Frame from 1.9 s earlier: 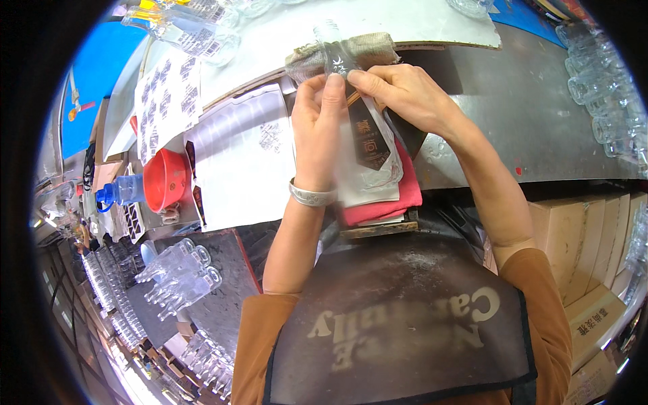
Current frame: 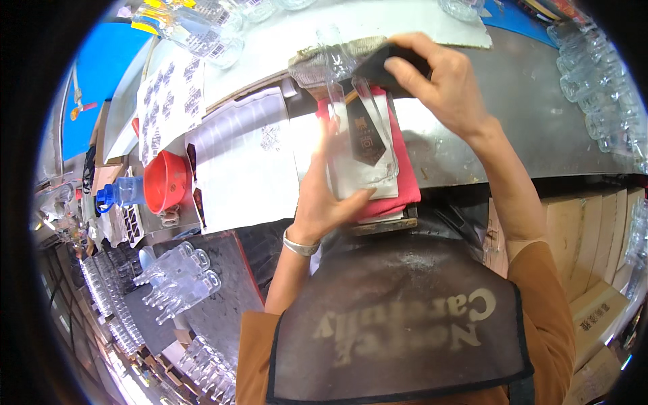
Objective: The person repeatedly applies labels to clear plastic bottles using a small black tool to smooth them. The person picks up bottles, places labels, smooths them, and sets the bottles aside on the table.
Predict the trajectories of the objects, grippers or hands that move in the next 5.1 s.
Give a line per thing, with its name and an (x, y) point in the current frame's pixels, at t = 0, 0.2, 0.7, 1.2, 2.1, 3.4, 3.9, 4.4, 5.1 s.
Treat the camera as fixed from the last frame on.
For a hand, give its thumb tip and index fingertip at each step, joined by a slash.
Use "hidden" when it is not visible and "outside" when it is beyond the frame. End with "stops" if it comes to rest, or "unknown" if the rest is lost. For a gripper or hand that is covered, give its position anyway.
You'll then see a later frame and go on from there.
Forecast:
clear bottle: (359, 122) (359, 122) (360, 120) (360, 121) (361, 121) (356, 116) (358, 108) (370, 108) (361, 106)
small black scraper: (388, 71) (376, 46) (419, 81) (405, 147) (387, 82) (378, 148) (417, 171) (445, 190) (436, 191)
transparent barcode label: hidden hidden hidden hidden hidden hidden hidden (193, 106) (237, 95)
left hand: (368, 191)/(329, 120) (369, 192)/(328, 120) (375, 132)/(347, 69) (371, 138)/(340, 72) (355, 120)/(328, 67) (379, 178)/(326, 116) (379, 177)/(328, 122) (226, 122)/(184, 116) (239, 105)/(236, 90)
right hand: (389, 96)/(379, 73) (374, 43)/(367, 24) (422, 48)/(402, 49) (389, 103)/(350, 69) (392, 77)/(379, 54) (405, 155)/(388, 144) (400, 156)/(395, 139) (423, 142)/(419, 119) (396, 176)/(391, 122)

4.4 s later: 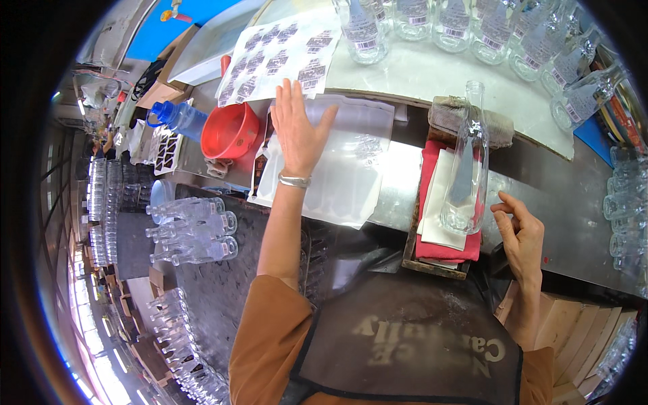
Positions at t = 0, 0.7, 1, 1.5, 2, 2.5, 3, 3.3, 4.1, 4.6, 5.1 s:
clear bottle: (469, 167) (462, 161) (462, 160) (462, 163) (458, 167) (458, 168) (458, 165) (455, 163) (462, 164) stops
small black scraper: (498, 259) (493, 257) (490, 257) (486, 255) (476, 242) (476, 243) (476, 241) (476, 240) (491, 216) (502, 151) (480, 168)
transparent barcode label: (312, 77) (379, 96) (472, 174) (469, 177) (465, 178) (466, 179) (466, 178) (463, 176) (470, 178) stops
left hand: (334, 109)/(299, 80) (378, 107)/(376, 90) (454, 234)/(476, 204) (456, 194)/(469, 158) stops
right hand: (498, 214)/(502, 195) (464, 232)/(484, 188) (462, 231)/(483, 186) (479, 205)/(479, 178) (472, 185)/(474, 164) (470, 188)/(472, 166) (473, 186)/(471, 167) (470, 186)/(472, 165) (504, 168)/(489, 164) (503, 155)/(504, 128) (483, 173)/(481, 161)

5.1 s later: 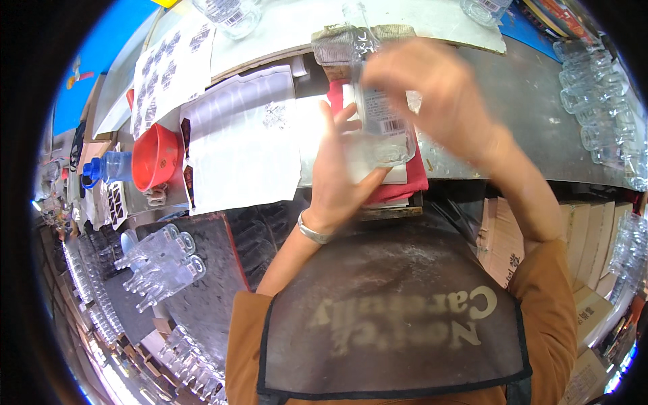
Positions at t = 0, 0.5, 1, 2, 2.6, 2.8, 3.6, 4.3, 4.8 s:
clear bottle: (378, 94) (361, 96) (358, 100) (369, 95) (395, 112) (421, 103) outside stops
small black scraper: (380, 86) (384, 112) (396, 92) (417, 40) (453, 105) (490, 130) (555, 162) (583, 181) (602, 156)
transparent barcode label: (383, 107) (365, 110) (361, 108) (376, 104) (399, 141) (410, 105) outside stops
clear bottle: hidden hidden hidden hidden hidden hidden hidden (529, 128) (363, 120)
left hand: (385, 167)/(324, 100) (364, 166)/(341, 109) (360, 167)/(342, 111) (377, 173)/(334, 103) (396, 117)/(377, 72) (362, 144)/(351, 80) (370, 104)/(371, 78) (487, 165)/(495, 90) (360, 96)/(351, 78)
right hand: (388, 90)/(376, 77) (392, 113)/(386, 97) (413, 108)/(412, 89) (406, 67)/(404, 51) (404, 45)/(395, 29) (428, 61)/(430, 37) unknown

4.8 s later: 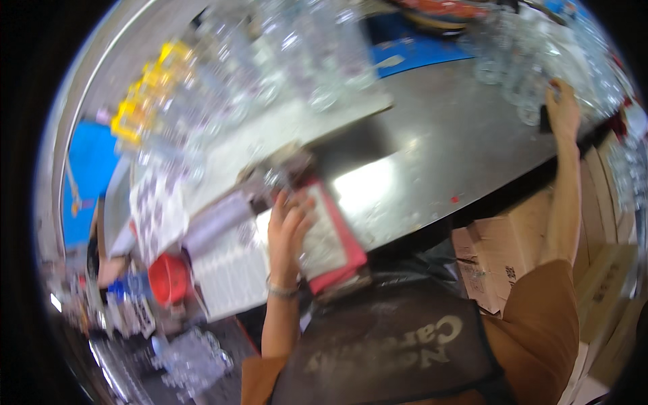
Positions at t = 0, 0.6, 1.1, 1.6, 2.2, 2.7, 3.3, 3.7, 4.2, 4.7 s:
small black scraper: (546, 119) (389, 151) (379, 201) (366, 266) (373, 263) (385, 254) (383, 252) (381, 256) hidden hidden
clear bottle: (304, 223) (299, 207) (293, 206) (297, 205) (304, 203) (315, 194) (315, 193) (308, 198) (298, 203) (294, 205)
clear bottle: (537, 98) (360, 150) (364, 143) stops
black tie-shaped label: (185, 261) (185, 261) (185, 261) (185, 261) (185, 261) (187, 265) (216, 281) (233, 300) (245, 217) (286, 227)
left hand: (291, 207)/(285, 190) (329, 264)/(271, 218) (315, 259)/(276, 228) (325, 256)/(285, 224) (326, 265)/(280, 230) (221, 262)/(197, 263) (254, 272)/(235, 261) (256, 307)/(253, 301) (259, 225)/(256, 214) (318, 259)/(314, 250)
right hand: (549, 87)/(552, 80) (350, 109)/(348, 99) (354, 153)/(345, 130) (327, 231)/(319, 204) (338, 223)/(331, 203) (354, 208)/(347, 196) (358, 210)/(351, 199) (350, 221)/(340, 199) (339, 256)/(327, 212) (341, 256)/(327, 216)

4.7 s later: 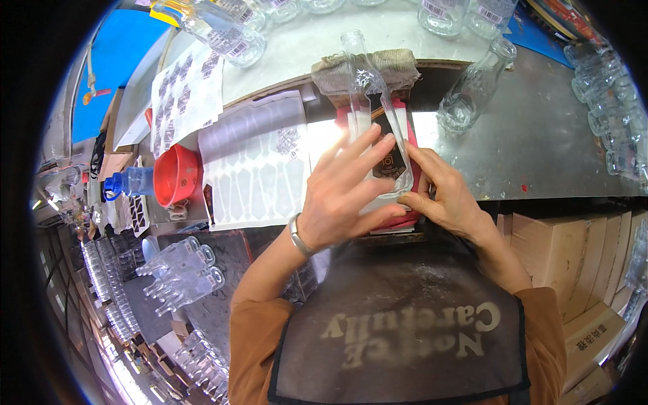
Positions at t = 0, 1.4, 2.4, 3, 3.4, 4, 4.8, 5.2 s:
small black scraper: hidden (431, 211) (429, 210) (431, 207) (431, 185) (420, 174) (412, 93) (383, 68)
left hand: (390, 194)/(391, 183) (383, 176)/(349, 115) (374, 163)/(351, 116) (376, 133)/(361, 87) (375, 139)/(359, 91) (377, 141)/(361, 93) (378, 140)/(361, 90) (381, 140)/(339, 85)
right hand: (405, 198)/(405, 148) (399, 161)/(400, 133) (395, 157)/(400, 131) (398, 154)/(399, 132) (410, 131)/(403, 97) (400, 121)/(379, 89) (419, 81)/(411, 64) (391, 56)/(382, 35)

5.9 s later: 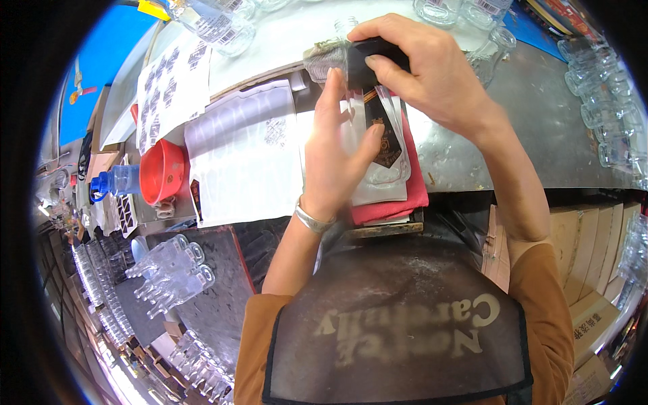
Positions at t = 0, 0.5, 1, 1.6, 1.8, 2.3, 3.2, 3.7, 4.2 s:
small black scraper: (373, 63) (369, 143) (398, 132) (375, 57) (395, 101) (424, 189) (416, 70) (412, 143) (426, 172)
left hand: (378, 129)/(330, 71) (382, 185)/(333, 111) (380, 183)/(335, 115) (384, 183)/(336, 117) (378, 185)/(345, 120) (368, 145)/(337, 102) (342, 95)/(343, 92) (344, 64)/(367, 87) (334, 85)/(361, 88)
right hand: (376, 50)/(360, 26) (384, 130)/(368, 111) (418, 166)/(403, 156) (388, 70)/(379, 49) (401, 182)/(381, 171) (394, 146)/(393, 138) (427, 62)/(420, 39) (399, 85)/(380, 69) (411, 113)/(395, 72)

